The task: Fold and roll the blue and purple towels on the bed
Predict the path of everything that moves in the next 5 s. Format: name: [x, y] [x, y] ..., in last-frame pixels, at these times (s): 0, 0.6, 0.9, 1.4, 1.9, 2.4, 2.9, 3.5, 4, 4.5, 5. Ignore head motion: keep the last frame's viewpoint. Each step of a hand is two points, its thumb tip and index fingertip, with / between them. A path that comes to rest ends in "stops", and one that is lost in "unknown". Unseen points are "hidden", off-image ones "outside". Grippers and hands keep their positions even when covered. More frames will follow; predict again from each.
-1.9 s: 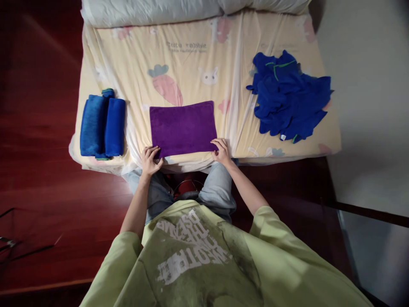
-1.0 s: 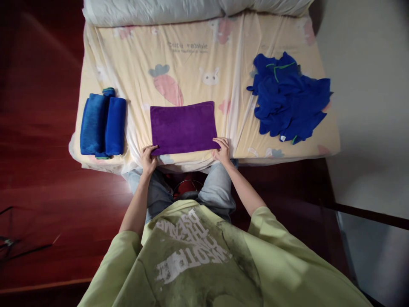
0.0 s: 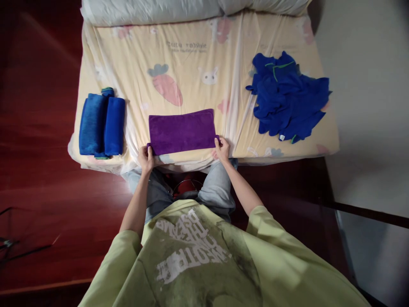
right hand: [216, 139]/[216, 143] [216, 139]/[215, 141] [216, 139]/[216, 141] [216, 140]/[215, 140] [216, 145]/[211, 139] [216, 148]/[212, 139] [217, 142]/[216, 142] [216, 140]/[215, 143] [216, 141]/[217, 140] [215, 143]/[210, 140] [215, 146]/[211, 139]

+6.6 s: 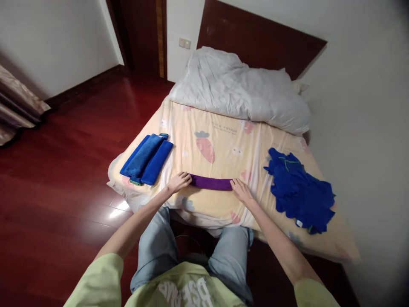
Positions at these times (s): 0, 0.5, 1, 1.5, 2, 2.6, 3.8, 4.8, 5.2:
purple towel: [211, 183] [152, 162] [149, 158] stops
blue towel with white tag: hidden hidden hidden hidden [289, 197] [243, 195] [197, 223] [216, 191] [212, 203]
left hand: [187, 181]/[190, 181] [136, 189]/[142, 181] [156, 216]/[160, 203] [164, 220]/[164, 217] [165, 221]/[165, 218] [200, 234]/[195, 216] [162, 252]/[169, 245] [133, 179]/[144, 173] [128, 182]/[128, 178]
right hand: [236, 187]/[229, 185] [169, 140]/[164, 139] [192, 166]/[187, 158] [295, 237]/[293, 229] [295, 208]/[293, 202] [229, 227]/[227, 218] [230, 209]/[224, 207] [352, 216]/[335, 208] [354, 236]/[345, 230]

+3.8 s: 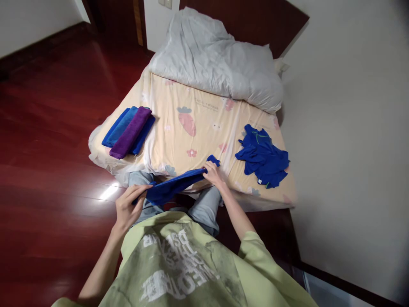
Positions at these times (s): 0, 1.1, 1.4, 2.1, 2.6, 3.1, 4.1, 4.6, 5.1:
blue towel with white tag: [178, 183] [191, 153] [188, 161] [207, 139] [202, 141] [196, 157] stops
left hand: [145, 192]/[151, 188] [113, 127]/[122, 124] [108, 130]/[108, 129] [152, 87]/[147, 88] [149, 140]/[151, 139] [145, 165]/[146, 164] [143, 176]/[144, 168] [173, 162]/[174, 162] [194, 140]/[195, 139]
right hand: [205, 171]/[201, 170] [282, 161]/[274, 158] [280, 172]/[277, 171] [286, 145]/[286, 143] [255, 169]/[254, 165] [242, 180]/[241, 181] [200, 180]/[201, 182] [197, 175]/[197, 177] [198, 175]/[197, 178]

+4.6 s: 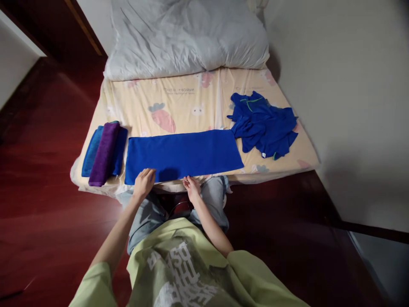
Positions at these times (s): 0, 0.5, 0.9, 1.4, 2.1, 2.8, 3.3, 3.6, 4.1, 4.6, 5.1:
blue towel with white tag: [183, 156] [183, 156] [184, 155] [184, 156] [184, 155] [184, 154] [185, 148] [179, 139] [170, 103] [167, 117] [170, 144]
left hand: [154, 173]/[157, 171] [173, 139]/[176, 136] [181, 135]/[183, 134] [184, 131]/[185, 130] [184, 131]/[185, 131] [184, 130]/[184, 130] [176, 114]/[175, 114] [148, 88]/[144, 90] [88, 45]/[81, 43] [71, 68]/[66, 62] [95, 103]/[93, 100]
right hand: [186, 175]/[188, 178] [188, 175]/[189, 178] [188, 175]/[188, 178] [188, 175]/[188, 178] [189, 174]/[187, 178] [189, 175]/[187, 178] [194, 168]/[192, 173] [218, 137]/[214, 146] [239, 41]/[229, 64] [238, 62]/[243, 78] [224, 92]/[238, 97]

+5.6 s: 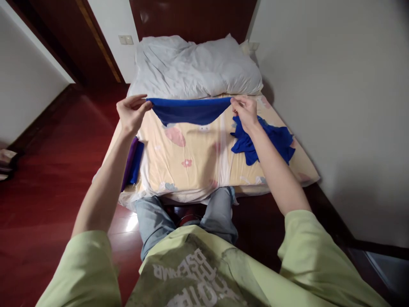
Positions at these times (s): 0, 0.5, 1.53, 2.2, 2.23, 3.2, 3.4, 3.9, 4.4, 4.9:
blue towel with white tag: [189, 111] [188, 160] [188, 162] [187, 165] [188, 165] [188, 164] [188, 163] [187, 160] stops
left hand: [153, 104]/[147, 99] [168, 180]/[167, 179] [171, 166]/[167, 168] [168, 143]/[168, 144] [168, 143]/[168, 143] [169, 143]/[169, 143] [168, 140]/[168, 141] [173, 140]/[174, 135] [183, 150]/[180, 143] [180, 176]/[180, 166]
right hand: [227, 99]/[230, 104] [208, 175]/[212, 179] [206, 164]/[209, 168] [200, 140]/[200, 143] [201, 140]/[200, 143] unknown

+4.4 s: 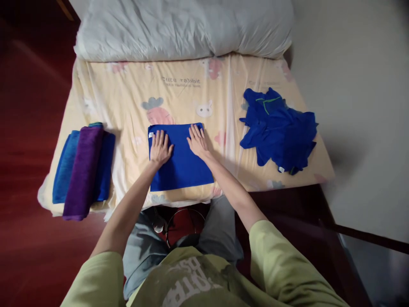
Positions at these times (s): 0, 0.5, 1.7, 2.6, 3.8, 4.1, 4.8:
blue towel with white tag: [180, 156] [179, 156] [180, 166] stops
left hand: [174, 145]/[169, 134] [170, 185]/[170, 170] [152, 202]/[161, 191] [151, 192]/[153, 188] [152, 187]/[153, 187] stops
right hand: [187, 139]/[188, 129] [195, 176]/[192, 162] [214, 192]/[205, 188] [214, 185]/[211, 181] [212, 180]/[210, 180] unknown

